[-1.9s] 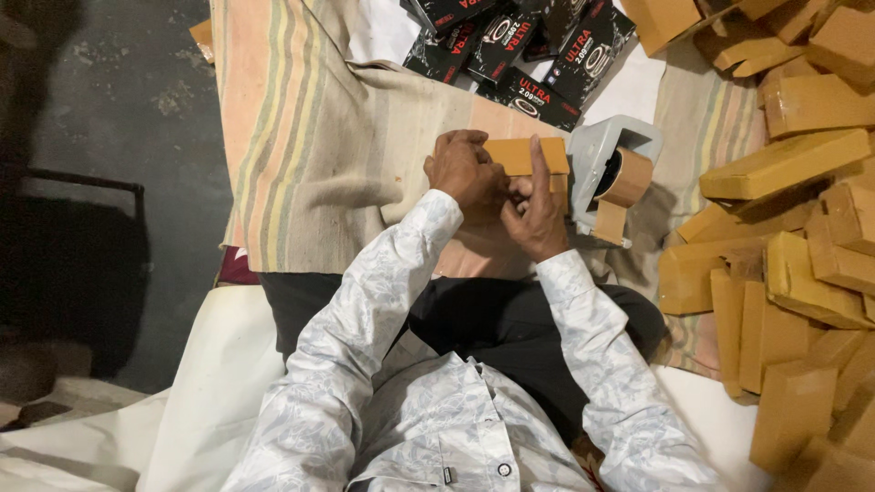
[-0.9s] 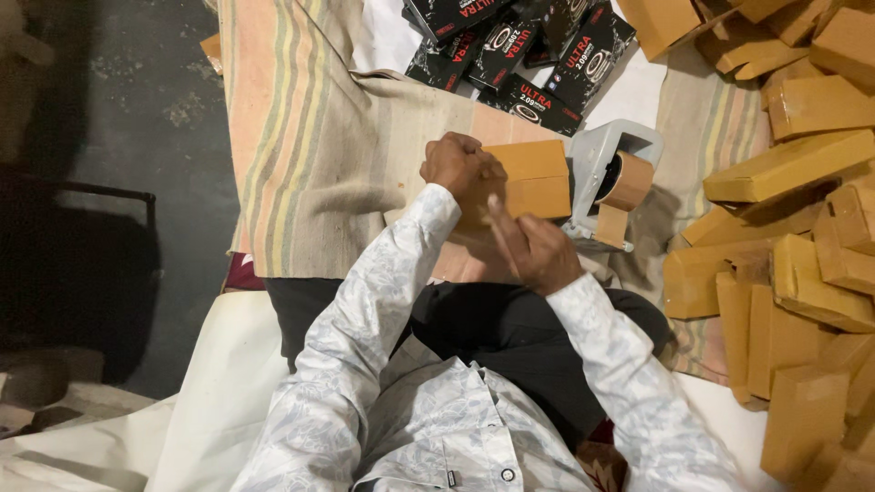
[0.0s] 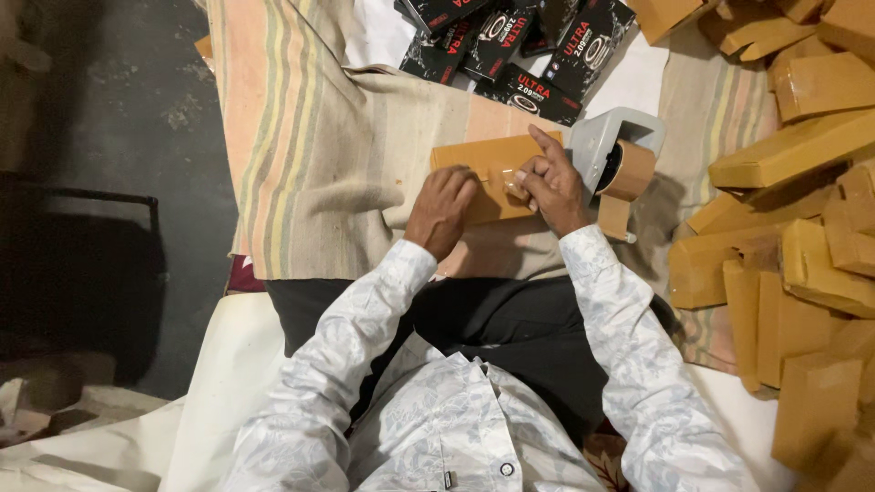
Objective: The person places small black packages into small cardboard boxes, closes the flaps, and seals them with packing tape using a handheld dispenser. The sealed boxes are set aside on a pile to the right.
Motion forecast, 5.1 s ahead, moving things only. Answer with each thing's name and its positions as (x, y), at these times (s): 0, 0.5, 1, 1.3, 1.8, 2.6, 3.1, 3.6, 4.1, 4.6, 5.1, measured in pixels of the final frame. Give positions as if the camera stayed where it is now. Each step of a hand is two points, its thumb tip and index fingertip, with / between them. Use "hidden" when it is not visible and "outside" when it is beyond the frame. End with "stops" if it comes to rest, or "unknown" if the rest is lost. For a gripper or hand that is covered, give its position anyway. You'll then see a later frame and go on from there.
small brown cardboard box: (499, 179) (506, 175) (505, 176) (505, 178) (503, 176) (520, 176) (514, 181) (506, 179) stops
left hand: (464, 194)/(473, 179) (470, 210)/(469, 203) (469, 215)/(467, 211) (470, 215)/(466, 211) (466, 214)/(473, 200) (463, 194)/(457, 190) (461, 133)/(453, 132) (458, 123)/(450, 130) (457, 126)/(448, 132) (460, 127)/(451, 136) (463, 186)/(453, 187)
right hand: (520, 175)/(530, 125) (512, 179)/(520, 118) (512, 176)/(524, 113) (512, 177)/(524, 115) (559, 141)/(594, 114) (471, 153)/(503, 110) (512, 133)/(546, 97) (512, 131)/(545, 95) (456, 250)/(488, 198) (479, 257)/(509, 219) (485, 148)/(512, 109)

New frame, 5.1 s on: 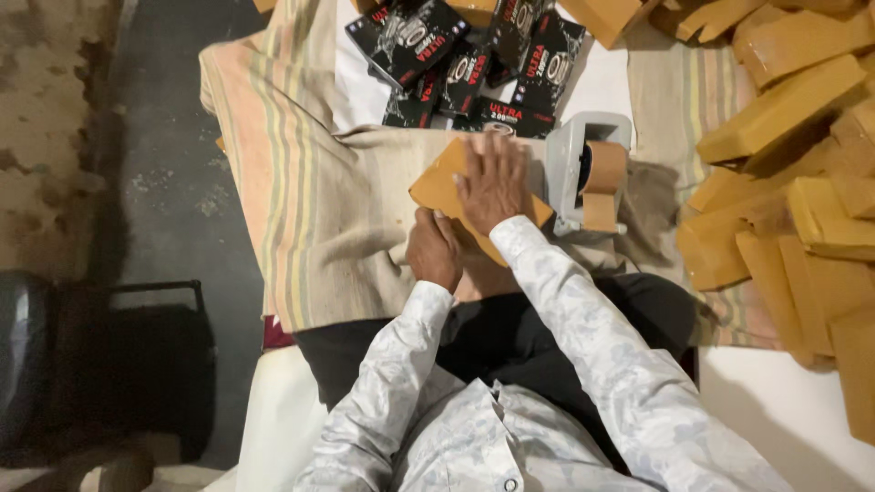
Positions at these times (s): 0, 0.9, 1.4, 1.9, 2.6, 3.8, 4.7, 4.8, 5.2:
small brown cardboard box: (480, 200) (478, 211) (480, 212) (480, 217) (498, 186) (487, 182) (487, 193) stops
strip of brown packing tape: hidden hidden hidden (483, 218) (497, 187) hidden (484, 195) (487, 198) (490, 192)
left hand: (443, 216)/(436, 220) (458, 138)/(457, 141) (462, 219)/(448, 213) (442, 213)/(443, 212) (494, 227)/(496, 213) (423, 208)/(428, 207) (425, 206)/(431, 208) stops
right hand: (456, 178)/(472, 137) (465, 207)/(482, 165) (464, 190)/(479, 149) (465, 281)/(480, 240) (501, 280)/(507, 266) (427, 198)/(432, 153) (482, 250)/(504, 214) (476, 258)/(499, 218) (457, 245)/(453, 205)

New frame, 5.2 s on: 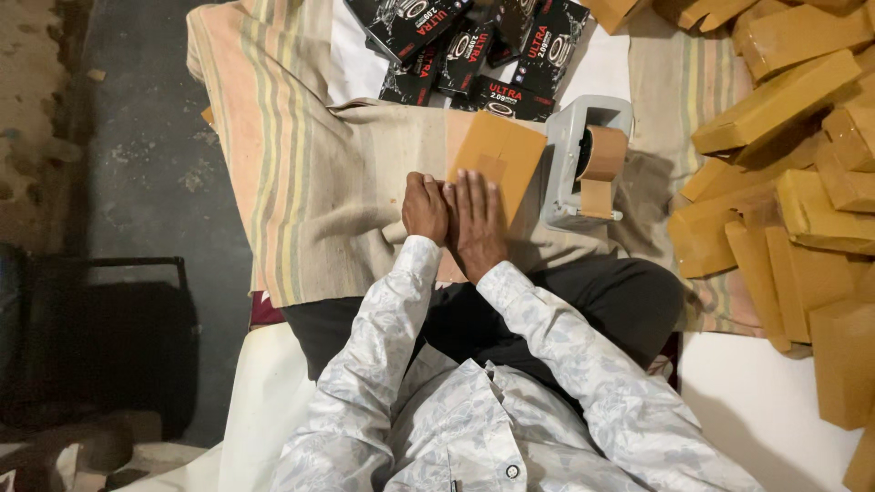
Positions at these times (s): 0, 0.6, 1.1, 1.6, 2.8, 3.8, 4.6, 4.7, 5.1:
small brown cardboard box: (492, 174) (493, 181) (492, 176) (498, 188) outside hidden hidden hidden hidden
strip of brown packing tape: (489, 169) (490, 178) (492, 182) (494, 187) outside hidden hidden hidden hidden
left hand: (428, 176)/(430, 185) (433, 180)/(436, 189) (430, 180)/(434, 188) (446, 186)/(442, 196) (440, 274)/(438, 276) (459, 277)/(476, 279) (452, 278)/(475, 282) (446, 276)/(468, 280) (445, 273)/(477, 278)
right hand: (454, 220)/(453, 179) (482, 263)/(517, 218) (463, 196)/(488, 151) (482, 274)/(491, 234) (461, 26)/(457, 32) (485, 284)/(481, 276) (504, 283)/(505, 280) (523, 273)/(526, 269) (483, 295)/(487, 285)

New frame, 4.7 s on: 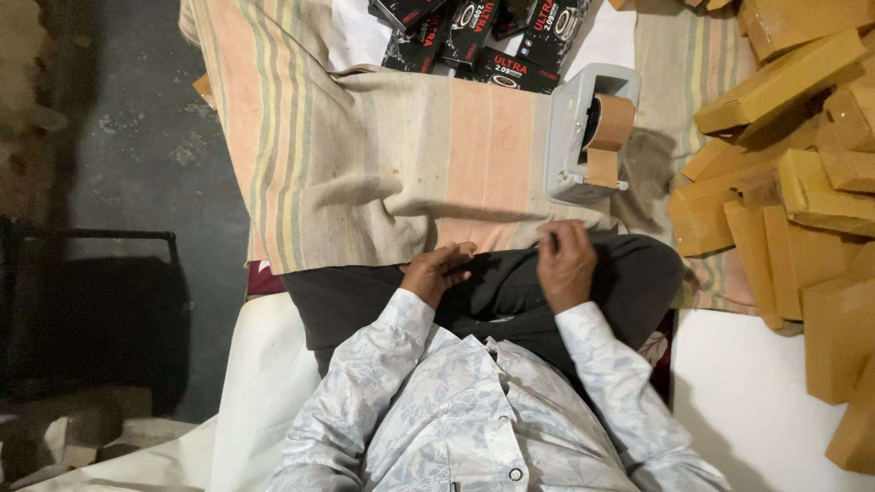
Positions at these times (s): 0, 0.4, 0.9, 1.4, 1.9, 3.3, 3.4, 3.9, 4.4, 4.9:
small scrap of brown tape: (468, 249) (480, 250) (518, 235) (485, 249) (487, 252) hidden hidden hidden hidden hidden
left hand: (452, 242)/(474, 247) (451, 238)/(483, 245) (468, 249)/(472, 240) (475, 249)/(480, 244) (481, 257)/(500, 249) (235, 279)/(248, 293) (250, 283)/(261, 302) (215, 272)/(210, 273) (177, 183)/(111, 179) (256, 185)/(203, 171)
right hand: (533, 237)/(537, 233) (492, 258)/(497, 247) (528, 230)/(529, 229) (489, 254)/(486, 254) (490, 253)/(503, 251) (476, 274)/(472, 272) (476, 274)/(472, 271) (481, 269)/(476, 270) (479, 272)/(475, 273) (537, 264)/(545, 264)

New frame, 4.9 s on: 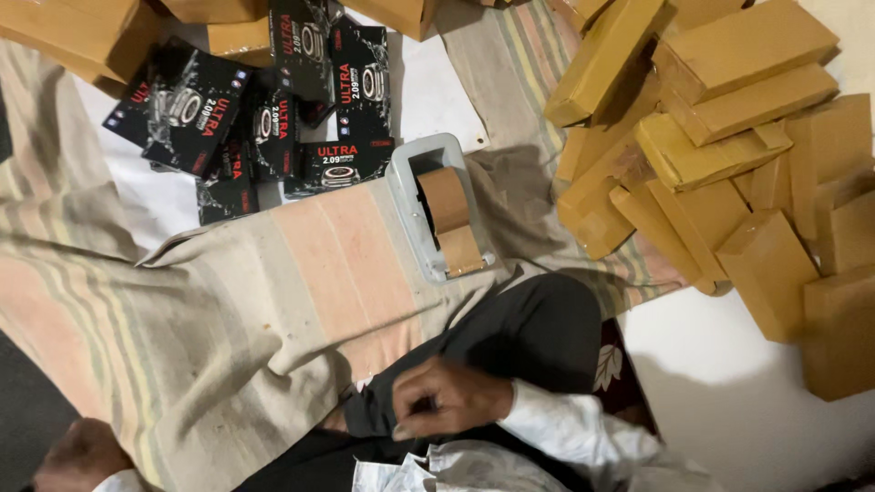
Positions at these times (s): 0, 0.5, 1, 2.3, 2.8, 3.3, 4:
small brown cardboard box: hidden hidden outside (291, 284) (303, 289) (317, 291) (307, 299)
right hand: (405, 423)/(416, 411) outside outside (342, 313)/(359, 271) (336, 291)/(357, 251) (360, 257)/(369, 239) (358, 227)/(353, 202)

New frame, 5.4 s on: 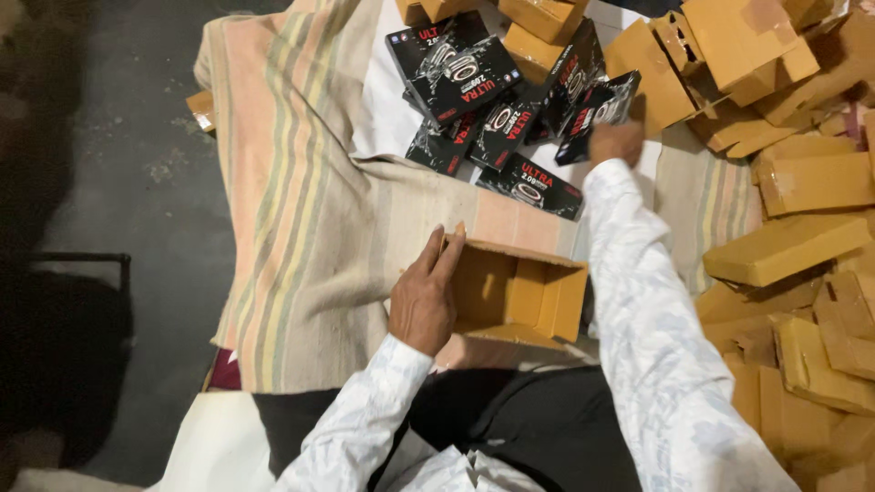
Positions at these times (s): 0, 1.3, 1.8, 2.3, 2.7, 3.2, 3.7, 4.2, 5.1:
small brown cardboard box: (514, 292) (511, 291) (504, 291) (506, 314) (504, 292) (501, 292) (509, 305) (514, 300) (509, 282)
black ULTRA package: (599, 118) (512, 320) (495, 309) (499, 297) (499, 297) (499, 297) hidden hidden hidden
left hand: (438, 276)/(457, 229) (430, 277)/(445, 224) (428, 276)/(443, 220) (438, 278)/(441, 232) (481, 273)/(459, 257) (502, 276)/(482, 231) (531, 328)/(524, 265) (543, 358)/(534, 263) (553, 344)/(598, 287)
right hand: (604, 119)/(617, 120) (540, 288)/(544, 274) (510, 314)/(529, 274) (521, 355)/(569, 317) (502, 327)/(534, 295) (516, 301)/(527, 298) (539, 350)/(541, 333) (547, 356)/(555, 336) (632, 308)/(627, 317)

